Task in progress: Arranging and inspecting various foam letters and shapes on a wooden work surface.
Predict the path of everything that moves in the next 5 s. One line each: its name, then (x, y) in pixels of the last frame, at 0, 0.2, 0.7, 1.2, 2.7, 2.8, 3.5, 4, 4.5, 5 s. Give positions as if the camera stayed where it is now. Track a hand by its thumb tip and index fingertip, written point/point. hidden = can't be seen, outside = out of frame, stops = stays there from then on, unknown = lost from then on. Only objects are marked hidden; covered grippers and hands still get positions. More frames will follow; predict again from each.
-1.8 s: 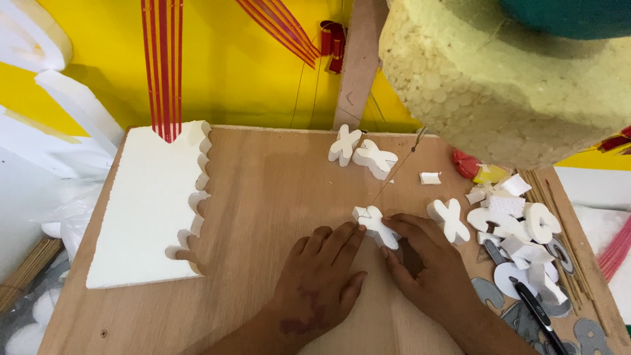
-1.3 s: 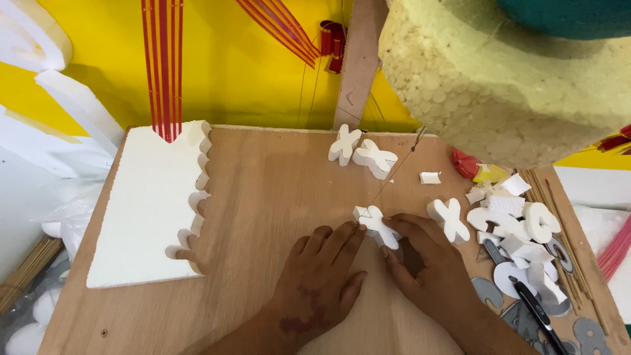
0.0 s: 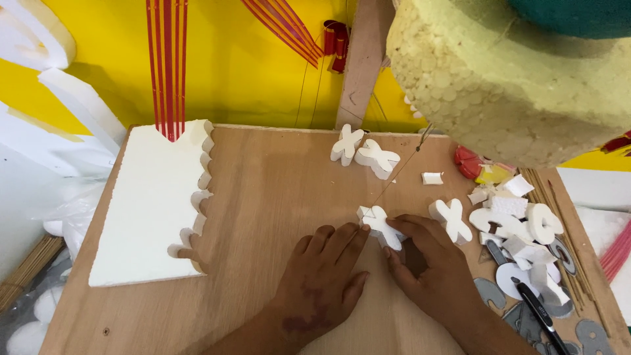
white foam letter X: (381, 227) (381, 227) (382, 228) (384, 228) (399, 265) (402, 265) (418, 278) (414, 290) (415, 290) (418, 308)
small white foam offcut: (364, 212) (364, 212) (364, 213) (365, 211) (571, 191) (598, 205) hidden hidden hidden hidden
left hand: (363, 274)/(365, 231) (364, 276)/(366, 230) (364, 276)/(366, 229) (365, 276)/(365, 228) (391, 274)/(379, 285) (390, 282)/(386, 286) (393, 314)/(407, 299) (384, 289)/(398, 282) (391, 304)/(381, 294) (392, 310)/(392, 288)
right hand: (391, 254)/(389, 223) (390, 255)/(388, 222) (390, 255)/(389, 223) (390, 254)/(390, 223) (530, 176)/(536, 166) (557, 189)/(569, 181) (406, 304)/(412, 254) (409, 306)/(403, 267) (411, 305)/(422, 266) (479, 300)/(416, 288)

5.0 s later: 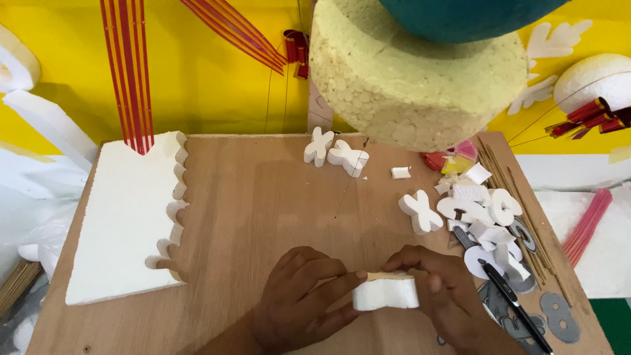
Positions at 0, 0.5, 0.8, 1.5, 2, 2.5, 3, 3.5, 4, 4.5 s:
white foam letter X: (385, 292) (380, 309) (361, 338) (352, 326) (352, 324) (353, 333) (348, 334) (350, 304) stops
white foam letter X: (421, 211) (421, 211) (417, 208) (361, 264) (360, 267) (362, 274) stops
small rectangular white foam scrap: (400, 173) (400, 173) (400, 173) (400, 173) (427, 174) (540, 170) hidden hidden hidden hidden
left hand: (363, 297)/(360, 275) (370, 329)/(363, 289) (351, 348)/(368, 312) (358, 325)/(373, 263) (351, 324)/(366, 282) (358, 335)/(371, 298) (352, 338)/(370, 300) (351, 312)/(367, 271) (359, 286)/(370, 274) (357, 287)/(368, 274)
right hand: (435, 277)/(386, 275) (407, 326)/(383, 287) (417, 242)/(422, 227) (421, 219)/(407, 188) (422, 184)/(416, 160) (517, 149)/(524, 154) (428, 235)/(393, 207) (460, 240)/(474, 193) (451, 247)/(466, 203) (455, 245)/(466, 206)

